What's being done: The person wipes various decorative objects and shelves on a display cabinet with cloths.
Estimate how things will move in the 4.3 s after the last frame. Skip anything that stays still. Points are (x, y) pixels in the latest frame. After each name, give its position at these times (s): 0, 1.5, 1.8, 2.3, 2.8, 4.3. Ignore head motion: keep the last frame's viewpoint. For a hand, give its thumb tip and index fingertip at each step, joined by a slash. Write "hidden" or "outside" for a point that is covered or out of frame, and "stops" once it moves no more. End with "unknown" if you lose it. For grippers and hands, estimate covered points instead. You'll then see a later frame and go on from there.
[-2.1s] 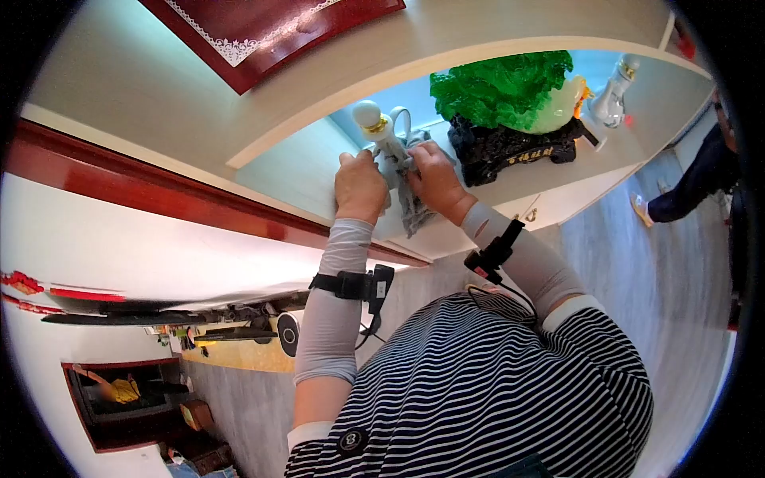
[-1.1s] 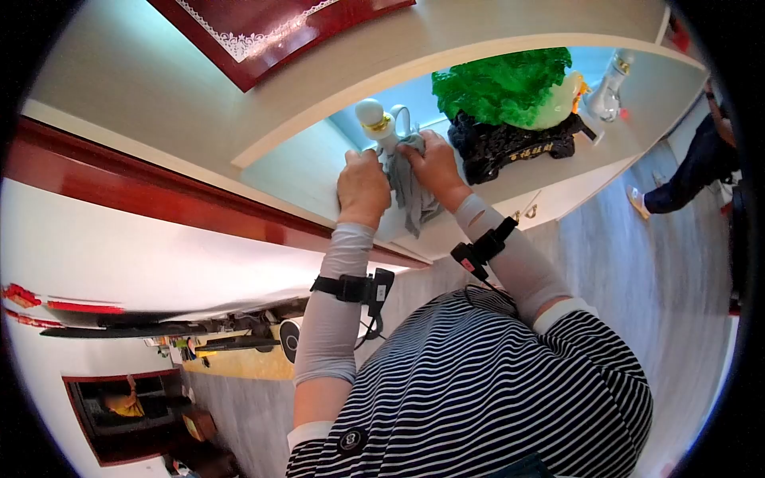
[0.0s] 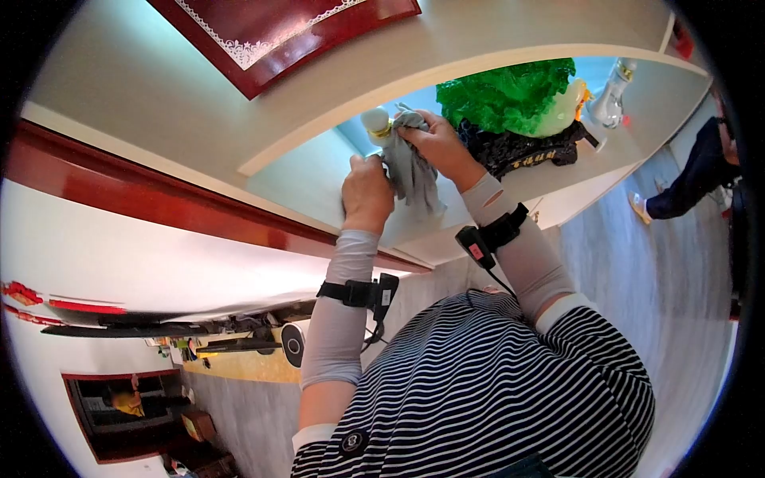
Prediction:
grey cloth: (409, 161) (410, 163) (407, 150) (419, 165) (432, 166) (414, 150)
white painted porcelain wine pot: (381, 139) (390, 148) (388, 145) (395, 154) stops
right hand: (398, 127)/(397, 123) (411, 139)/(418, 122) (414, 143)/(421, 120) (431, 158)/(428, 142) (431, 177)/(434, 158) (421, 136)/(431, 122)

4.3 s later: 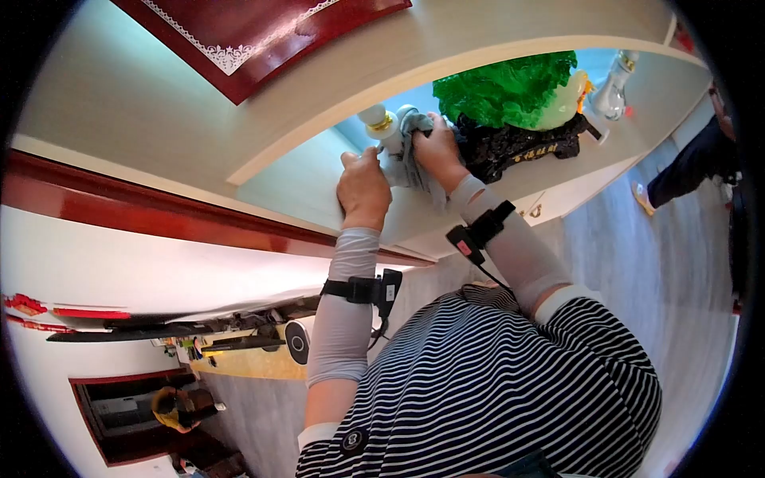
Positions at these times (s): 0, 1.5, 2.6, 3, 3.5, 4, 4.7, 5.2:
grey cloth: (412, 146) (431, 191) (409, 184) (427, 187) (427, 190) (409, 182) (416, 182) (439, 173)
left hand: (376, 163)/(374, 152) (375, 163)/(373, 151) (368, 173)/(365, 138) stops
right hand: (418, 131)/(429, 116) (433, 213)/(426, 191) (426, 186)/(420, 151) (440, 193)/(435, 163) (445, 202)/(433, 173) (420, 175)/(417, 149) (424, 170)/(418, 147) (438, 189)/(434, 175)

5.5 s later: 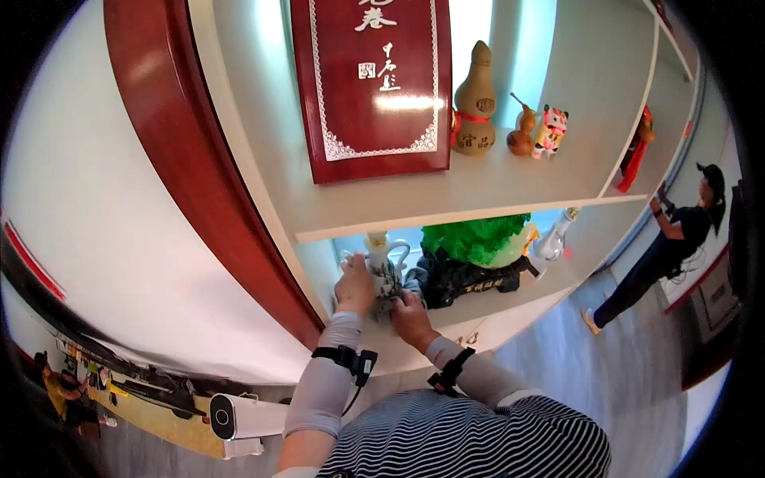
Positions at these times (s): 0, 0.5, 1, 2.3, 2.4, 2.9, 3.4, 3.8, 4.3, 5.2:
grey cloth: (400, 296) (391, 291) (387, 288) (399, 296) (399, 297) (399, 320) (438, 358) (494, 290) (393, 103) outside
beige cloth: hidden hidden hidden hidden hidden hidden (383, 384) (387, 287) (366, 270) (369, 270)
left hand: (363, 275)/(358, 254) (364, 275)/(357, 254) (363, 276)/(357, 254) (362, 289)/(354, 250) (361, 291)/(354, 250) (370, 311)/(363, 268) (398, 349)/(416, 322) (370, 225)/(347, 160) (364, 193)/(312, 142) (371, 196)/(333, 149)
right hand: (397, 310)/(396, 298) (397, 299)/(396, 287) (396, 300)/(395, 288) (391, 311)/(395, 302) (393, 312)/(395, 304) (399, 335)/(405, 323) (450, 352)/(449, 335) (527, 276)/(532, 232) (424, 160)/(406, 145) unknown

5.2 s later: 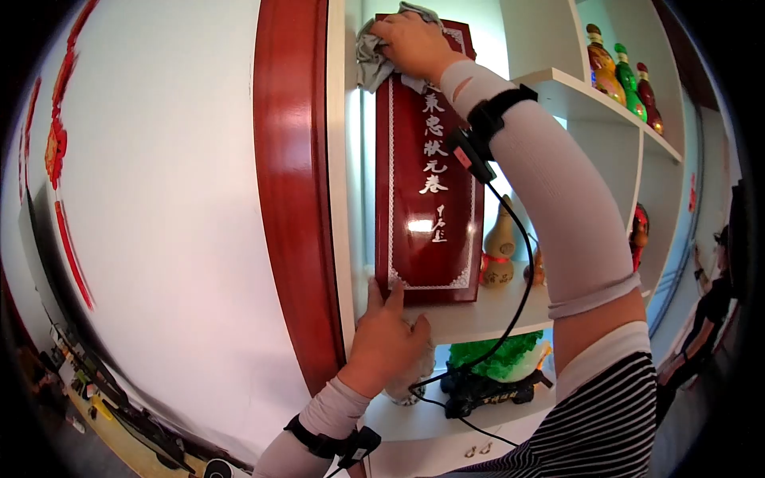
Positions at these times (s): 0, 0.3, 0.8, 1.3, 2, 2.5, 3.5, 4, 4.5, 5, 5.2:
grey cloth: (382, 54) (418, 23) (422, 132) (412, 229) (380, 137) (401, 267) (451, 299) (462, 256) (440, 114) (454, 58) (446, 69)
beige cloth: (412, 370) (411, 369) (414, 372) (413, 377) (412, 371) (410, 376) (411, 402) (410, 366) stops
left hand: (420, 319)/(395, 281) (423, 317)/(402, 288) (427, 321)/(408, 293) (426, 322)/(410, 325) (424, 323)/(406, 317) (407, 341)/(389, 321) (415, 351)/(388, 292) (410, 308)/(379, 261) (417, 309)/(381, 264) stops
right hand: (389, 46)/(377, 30) (431, 16)/(433, 6) (435, 140)/(434, 118) (430, 238)/(411, 226) (387, 127)/(380, 117) (398, 315)/(391, 307) (482, 299)/(468, 281) (484, 248)/(486, 217) (457, 81)/(466, 66) (462, 31)/(467, 27) (461, 40)/(465, 42)

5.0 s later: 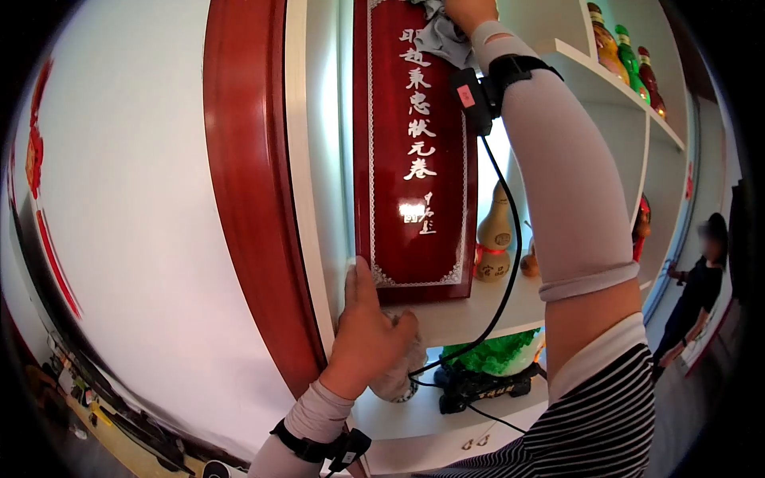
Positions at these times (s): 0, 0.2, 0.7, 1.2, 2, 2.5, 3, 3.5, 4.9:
grey cloth: (441, 32) (432, 43) (424, 94) (437, 38) (420, 40) (388, 259) (591, 79) (508, 49) (505, 55)
left hand: (404, 311)/(358, 263) (406, 313)/(357, 260) (406, 312)/(360, 262) (410, 313)/(355, 264) (410, 311)/(359, 263) (412, 314)/(378, 270) (404, 311)/(363, 264) stops
right hand: (450, 4)/(455, 0) (448, 12)/(453, 14) (444, 80)/(451, 74) (445, 10)/(450, 11) (346, 40)/(350, 32) (379, 245)/(368, 233) outside (509, 21)/(509, 13) (514, 47)/(522, 45)

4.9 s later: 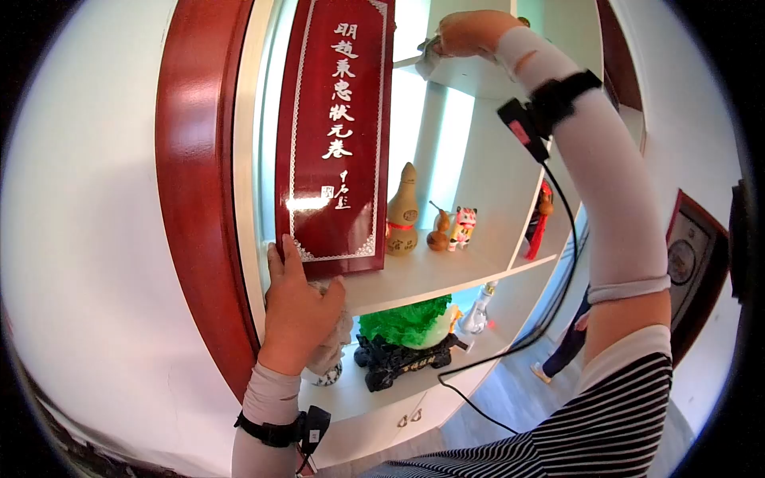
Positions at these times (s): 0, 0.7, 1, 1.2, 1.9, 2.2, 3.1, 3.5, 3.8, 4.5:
grey cloth: (429, 55) (482, 87) (484, 95) (510, 106) (554, 137) (573, 153) (584, 238) (547, 331) (544, 328) (518, 346)
beige cloth: (331, 343) (331, 340) (331, 337) (331, 337) (318, 338) (311, 336) (305, 336) (314, 334) (462, 391) (497, 396)
left hand: (333, 281)/(282, 239) (330, 282)/(285, 238) (330, 280)/(289, 237) (329, 280)/(292, 240) (308, 270)/(276, 238) (299, 267)/(274, 240) (294, 262)/(270, 243) (293, 275)/(268, 245) (452, 344)/(413, 316) (491, 364)/(494, 365)
right hand: (439, 48)/(447, 48) (505, 86)/(498, 55) (505, 83)/(497, 64) (524, 94)/(519, 79) (571, 129)/(569, 121) (588, 141)/(588, 139) (591, 231)/(591, 216) (548, 328)/(543, 318) (544, 327)/(539, 315) (526, 344)/(521, 338)

